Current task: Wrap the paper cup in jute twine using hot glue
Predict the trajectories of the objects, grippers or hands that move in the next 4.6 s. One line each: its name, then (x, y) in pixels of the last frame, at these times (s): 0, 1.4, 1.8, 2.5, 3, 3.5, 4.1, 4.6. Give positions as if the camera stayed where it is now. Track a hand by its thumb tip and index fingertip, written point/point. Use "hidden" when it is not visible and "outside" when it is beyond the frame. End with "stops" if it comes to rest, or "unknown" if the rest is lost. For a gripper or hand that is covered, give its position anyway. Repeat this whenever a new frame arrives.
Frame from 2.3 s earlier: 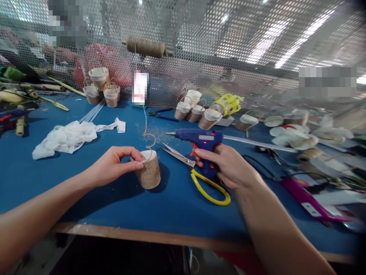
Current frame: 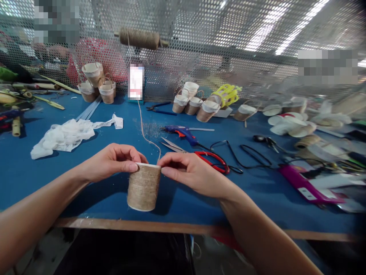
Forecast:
twine-wrapped paper cup: (144, 187) (143, 163) (145, 163) (142, 168) (140, 167) (141, 166) (140, 181) (134, 204)
jute twine strand: (146, 140) (147, 131) (149, 131) (147, 130) (144, 130) (140, 124) (142, 125) hidden
left hand: (141, 167)/(137, 168) (155, 174)/(151, 160) (148, 166)/(148, 144) (150, 165)/(146, 164) (147, 163)/(142, 163) (140, 165)/(140, 167) (140, 181)/(135, 180) (135, 196)/(126, 194)
right hand: (160, 169)/(157, 172) (160, 159)/(157, 161) (159, 159)/(157, 164) (152, 160)/(147, 164) (150, 158)/(144, 160) (153, 124)/(150, 125) (129, 90)/(130, 89) unknown

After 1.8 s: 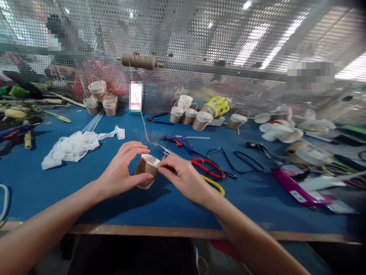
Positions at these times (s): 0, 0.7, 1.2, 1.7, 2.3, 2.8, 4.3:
twine-wrapped paper cup: (147, 171) (144, 175) (143, 174) (143, 173) (143, 187) (140, 205) (148, 178)
jute twine strand: (149, 141) (148, 141) (145, 141) (142, 136) (142, 135) hidden (124, 143)
left hand: (150, 174)/(149, 153) (151, 172)/(147, 172) (148, 171)/(144, 171) (142, 173)/(142, 175) (143, 187)/(139, 185) (140, 199)/(133, 196) (144, 169)/(142, 171)
right hand: (159, 167)/(158, 171) (153, 168)/(149, 171) (151, 166)/(146, 168) (152, 135)/(150, 136) (130, 104)/(131, 103) unknown

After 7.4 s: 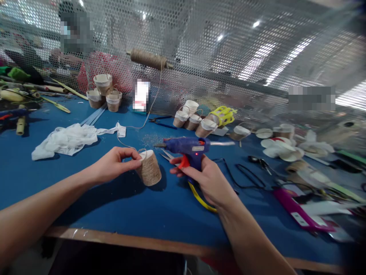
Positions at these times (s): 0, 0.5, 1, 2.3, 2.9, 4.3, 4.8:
blue hot glue gun: (189, 150) (188, 164) (182, 173) (184, 176) stops
right hand: (179, 165)/(179, 159) (175, 171)/(173, 176) (176, 180)/(166, 179) (177, 187)/(167, 185) (182, 186)/(169, 183) stops

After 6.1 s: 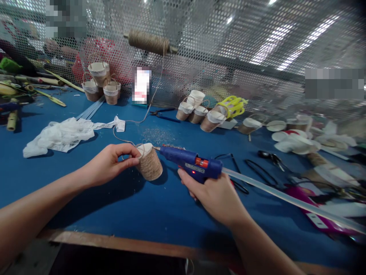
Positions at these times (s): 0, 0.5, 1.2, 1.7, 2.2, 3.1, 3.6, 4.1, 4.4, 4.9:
twine-wrapped paper cup: (149, 162) (149, 162) (149, 162) (149, 162) (150, 162) (149, 162) (149, 163) (149, 162) (147, 170) (145, 192)
blue hot glue gun: (192, 163) (193, 167) (191, 168) (190, 172) (190, 163) (190, 169) (189, 160) (194, 144) (189, 139) (190, 146)
jute twine strand: (116, 135) (116, 135) (116, 135) (116, 135) (117, 135) (116, 136) (117, 136) (114, 135) (114, 137) (120, 142)
left hand: (139, 159)/(139, 164) (139, 159)/(139, 164) (139, 159)/(139, 163) (139, 159)/(139, 163) (138, 160)/(139, 163) (139, 159)/(139, 163) (139, 160)/(139, 163) (138, 159)/(138, 162) (139, 162)/(140, 165) (140, 176)/(144, 181)
right hand: (182, 172)/(176, 180) (184, 179)/(174, 180) (187, 182)/(171, 180) (181, 184)/(170, 185) (180, 170)/(182, 182) (181, 180)/(174, 184) (178, 171)/(177, 177) (187, 147)/(189, 150) (186, 141)/(187, 143) (165, 145)/(155, 148)

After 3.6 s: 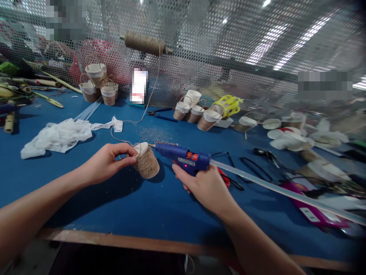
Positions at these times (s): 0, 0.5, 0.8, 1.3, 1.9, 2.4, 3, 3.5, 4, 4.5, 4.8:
twine-wrapped paper cup: (146, 161) (146, 161) (144, 168) (142, 190) (138, 190) (138, 190) (137, 191) (137, 193) (144, 173) stops
blue hot glue gun: (185, 158) (190, 142) (186, 137) (185, 144) stops
jute twine strand: (114, 135) (111, 135) (110, 136) (117, 141) (122, 143) (127, 144) (127, 144) (128, 145) (124, 135) stops
left hand: (136, 158)/(136, 162) (135, 158)/(135, 161) (136, 161)/(137, 163) (137, 174)/(141, 179) (135, 170)/(140, 175) (134, 169)/(139, 173) (134, 170)/(138, 174) (132, 171)/(135, 174) (143, 172)/(146, 146) (151, 179)/(145, 148) (149, 182)/(148, 144)
right hand: (175, 169)/(174, 175) (183, 146)/(186, 148) (183, 140)/(184, 142) (161, 143)/(152, 147) (158, 168)/(169, 178) (162, 171)/(163, 176) (161, 173)/(165, 179) (158, 175)/(152, 176) (163, 165)/(160, 170) (160, 166)/(157, 170) (160, 168)/(157, 173)

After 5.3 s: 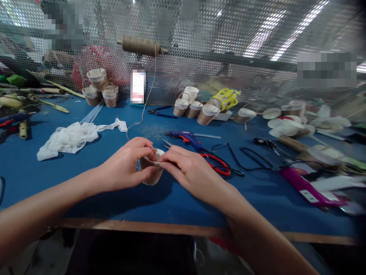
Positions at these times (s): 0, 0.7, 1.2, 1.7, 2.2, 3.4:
twine-wrapped paper cup: (152, 168) (147, 167) (150, 180) (152, 215) (154, 183) (153, 159)
blue hot glue gun: (186, 138) (186, 138) (186, 138) (186, 138) (186, 138) (192, 144)
jute twine strand: (129, 132) (130, 130) (143, 137) (151, 137) (136, 129) (132, 131)
left hand: (156, 168)/(156, 168) (146, 162)/(143, 166) (149, 169)/(145, 173) (151, 201)/(147, 204) (151, 171)/(148, 174) (147, 154)/(142, 156)
right hand: (162, 162)/(159, 167) (169, 145)/(164, 147) (136, 126)/(133, 128) (145, 103)/(141, 105) (150, 110)/(146, 108) (181, 155)/(177, 156)

